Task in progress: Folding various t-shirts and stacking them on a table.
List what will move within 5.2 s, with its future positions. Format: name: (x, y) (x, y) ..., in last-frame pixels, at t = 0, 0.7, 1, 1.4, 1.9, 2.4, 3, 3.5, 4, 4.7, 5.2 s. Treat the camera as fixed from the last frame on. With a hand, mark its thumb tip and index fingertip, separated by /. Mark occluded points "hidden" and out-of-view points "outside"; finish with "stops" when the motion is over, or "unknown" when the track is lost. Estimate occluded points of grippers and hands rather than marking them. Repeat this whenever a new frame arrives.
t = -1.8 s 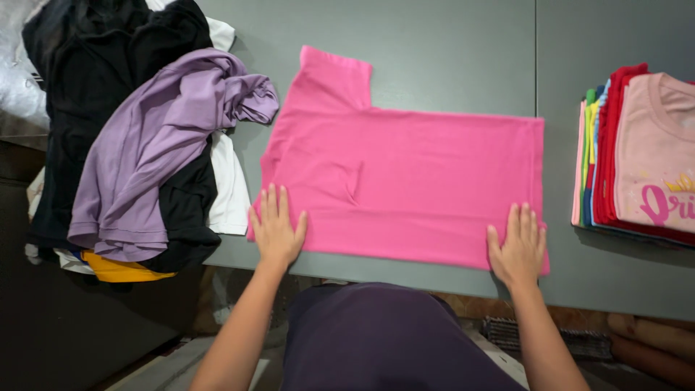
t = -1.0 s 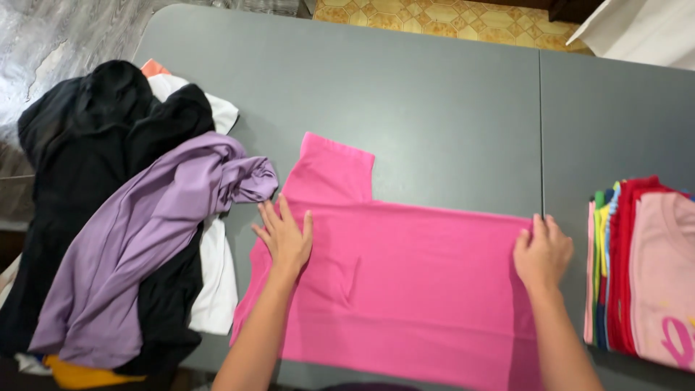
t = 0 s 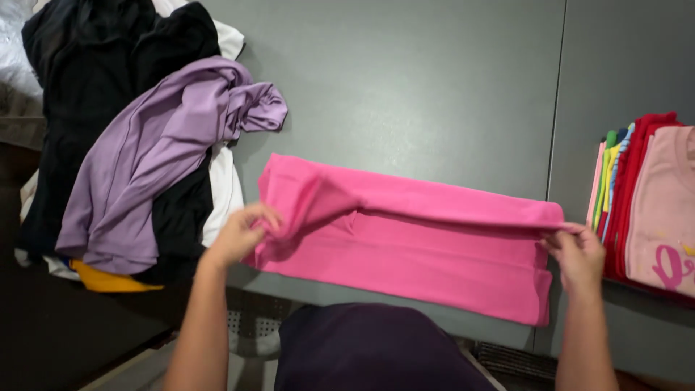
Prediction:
bright pink t-shirt: (404, 237) (401, 240) (396, 239) (406, 237) (406, 237) (411, 239) (409, 235) (409, 235) (411, 237) (404, 232) (399, 223)
left hand: (258, 234)/(273, 229) (279, 164)/(281, 156) (300, 172)/(291, 152) (391, 197)/(368, 168) (298, 182)/(294, 161) (300, 199)/(304, 181) (400, 226)/(386, 189) (411, 242)/(410, 206) (410, 246)/(412, 213) (361, 200)/(392, 195) (343, 200)/(350, 184)
right hand: (562, 230)/(561, 225) (540, 205)/(540, 199) (537, 208)/(544, 195) (437, 204)/(457, 177) (407, 219)/(403, 189) (356, 249)/(351, 248) (543, 207)/(564, 195) (550, 223)/(558, 231) (564, 224)/(546, 218) (404, 195)/(404, 178) (420, 224)/(418, 212)

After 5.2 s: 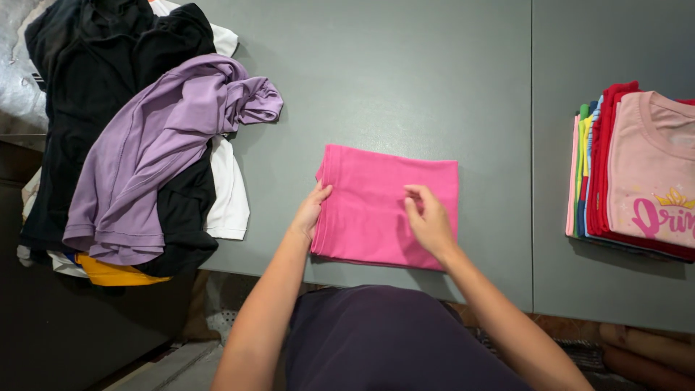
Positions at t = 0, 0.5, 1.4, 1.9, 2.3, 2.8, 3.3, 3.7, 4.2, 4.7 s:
bright pink t-shirt: (386, 206) (386, 207) (386, 207) (386, 207) (393, 207) (473, 115) (422, 202) (422, 202) (418, 197) (525, 209)
left hand: (330, 185)/(336, 173) (329, 215)/(321, 184) (382, 190)/(366, 161) (405, 174)/(385, 145) (433, 177)/(438, 163) (417, 130)/(405, 118) (381, 220)/(388, 208) (415, 216)/(409, 180) (374, 190)/(360, 175) (444, 190)/(456, 168)
right hand: (405, 200)/(402, 189) (407, 226)/(417, 195) (403, 182)/(406, 160) (413, 228)/(432, 198) (442, 248)/(460, 245) (516, 193)/(521, 181) (452, 232)/(447, 219) (427, 209)/(443, 182) (449, 206)/(468, 199) (547, 206)/(538, 175)

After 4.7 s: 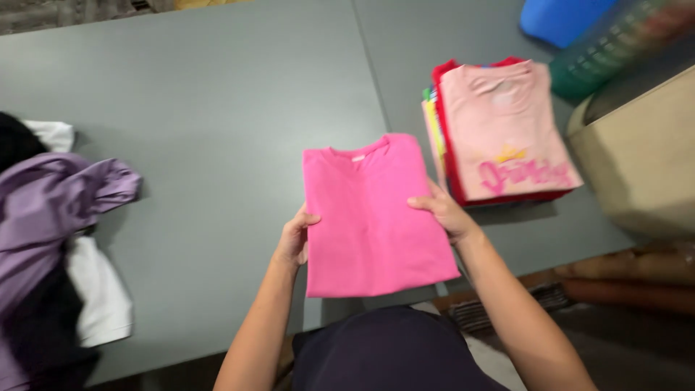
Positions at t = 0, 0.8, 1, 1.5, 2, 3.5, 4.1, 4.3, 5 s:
bright pink t-shirt: (372, 219) (481, 132) (504, 122) (509, 125) (511, 115) stops
lavender t-shirt: (43, 223) (43, 223) (43, 223) (43, 223) (43, 223) (43, 223) (143, 244) (144, 241) (238, 222)
left hand: (316, 218)/(328, 191) (413, 151)/(407, 142) (441, 158)/(410, 132) (434, 153)/(397, 134) (441, 98)/(411, 67) (284, 203)/(266, 168) (139, 261)/(115, 257) (154, 242)/(153, 243) (286, 233)/(288, 233)
right hand: (409, 201)/(401, 172) (499, 143)/(494, 135) (505, 142)/(515, 119) (506, 140)/(524, 114) (496, 94)/(519, 62) (293, 210)/(270, 181) (234, 256)/(207, 232) (238, 254)/(214, 232) (289, 206)/(283, 203)

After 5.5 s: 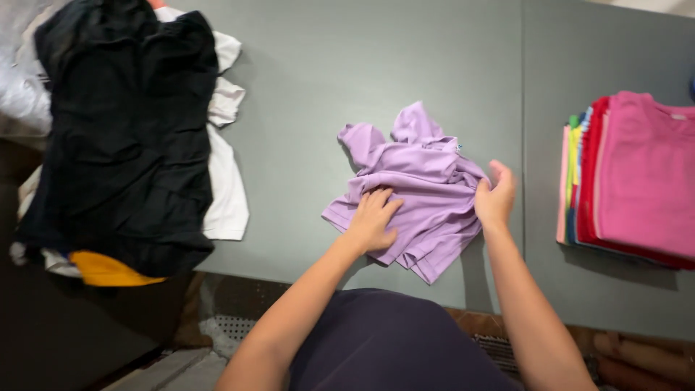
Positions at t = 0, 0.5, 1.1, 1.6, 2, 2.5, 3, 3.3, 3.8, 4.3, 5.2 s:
lavender t-shirt: (410, 193) (413, 177) (425, 172) (436, 189) (440, 191) (464, 191) (455, 195) (453, 217) (454, 212) (424, 201) (402, 187)
left hand: (394, 227)/(399, 200) (409, 214)/(404, 205) (439, 176)/(444, 166) (417, 183)/(430, 157) (440, 210)/(438, 182) (466, 202)/(449, 177) (443, 176)/(456, 155) (414, 203)/(418, 191) (416, 170)/(460, 165) (397, 143)/(412, 121) (320, 151)/(352, 151)
right hand: (485, 178)/(494, 164) (416, 248)/(424, 236) (456, 208)/(477, 174) (495, 181)/(496, 170) (497, 186)/(499, 166) (514, 157)/(536, 138) (477, 171)/(467, 163) (491, 184)/(467, 172) (472, 179)/(471, 165) (445, 213)/(446, 205) (509, 141)/(520, 119)

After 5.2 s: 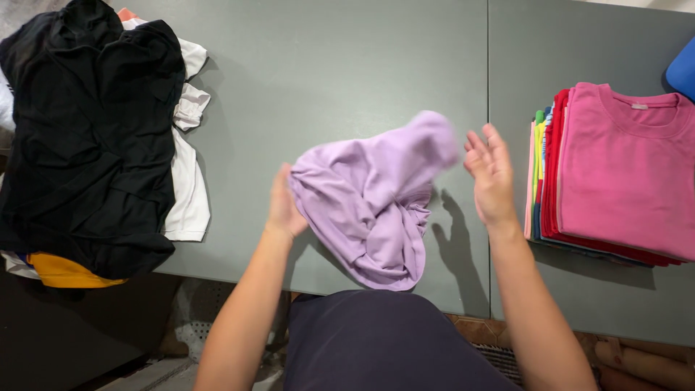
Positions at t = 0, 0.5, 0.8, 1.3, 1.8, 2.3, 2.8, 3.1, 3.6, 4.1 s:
lavender t-shirt: (369, 198) (366, 193) (364, 203) (365, 207) (362, 203) (365, 211) (377, 218) (378, 204) (370, 206) (370, 209)
left hand: (291, 164)/(326, 163) (328, 192)/(336, 179) (296, 185)/(316, 171) (334, 189)/(333, 177) (340, 201)/(355, 189) (336, 177)/(346, 181) (360, 206)/(357, 198) (332, 199)/(322, 184) (353, 199)/(369, 186) (393, 200)/(396, 182)
right hand: (475, 150)/(485, 129) (428, 190)/(425, 191) (428, 208)/(425, 205) (380, 208)/(373, 201) (428, 210)/(419, 202) (433, 173)/(407, 186) (423, 177)/(394, 177) (450, 175)/(426, 166) (426, 193)/(422, 182) (398, 207)/(397, 175)

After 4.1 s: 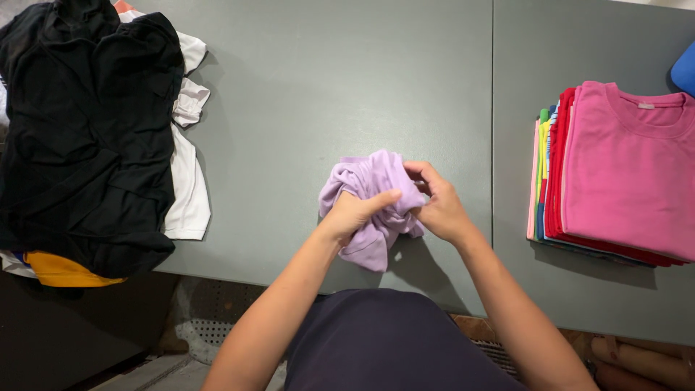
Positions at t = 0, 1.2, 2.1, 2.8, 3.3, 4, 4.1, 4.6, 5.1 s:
lavender t-shirt: (371, 204) (378, 206) (369, 183) (363, 181) (378, 185) (364, 192) (365, 195) (370, 183) (386, 272)
left hand: (395, 195)/(397, 177) (371, 207)/(369, 185) (292, 181)/(309, 168) (287, 163)/(288, 157) (290, 218)/(285, 206) (256, 222)/(249, 217) (265, 237)/(262, 226) (270, 199)/(257, 169) (352, 248)/(375, 252)
right hand: (399, 202)/(399, 170) (424, 177)/(420, 173) (370, 216)/(363, 208) (480, 161)/(472, 146) (472, 190)/(483, 189) (478, 196)/(485, 195) (471, 202)/(479, 198) (482, 197)/(477, 171) (422, 253)/(402, 251)

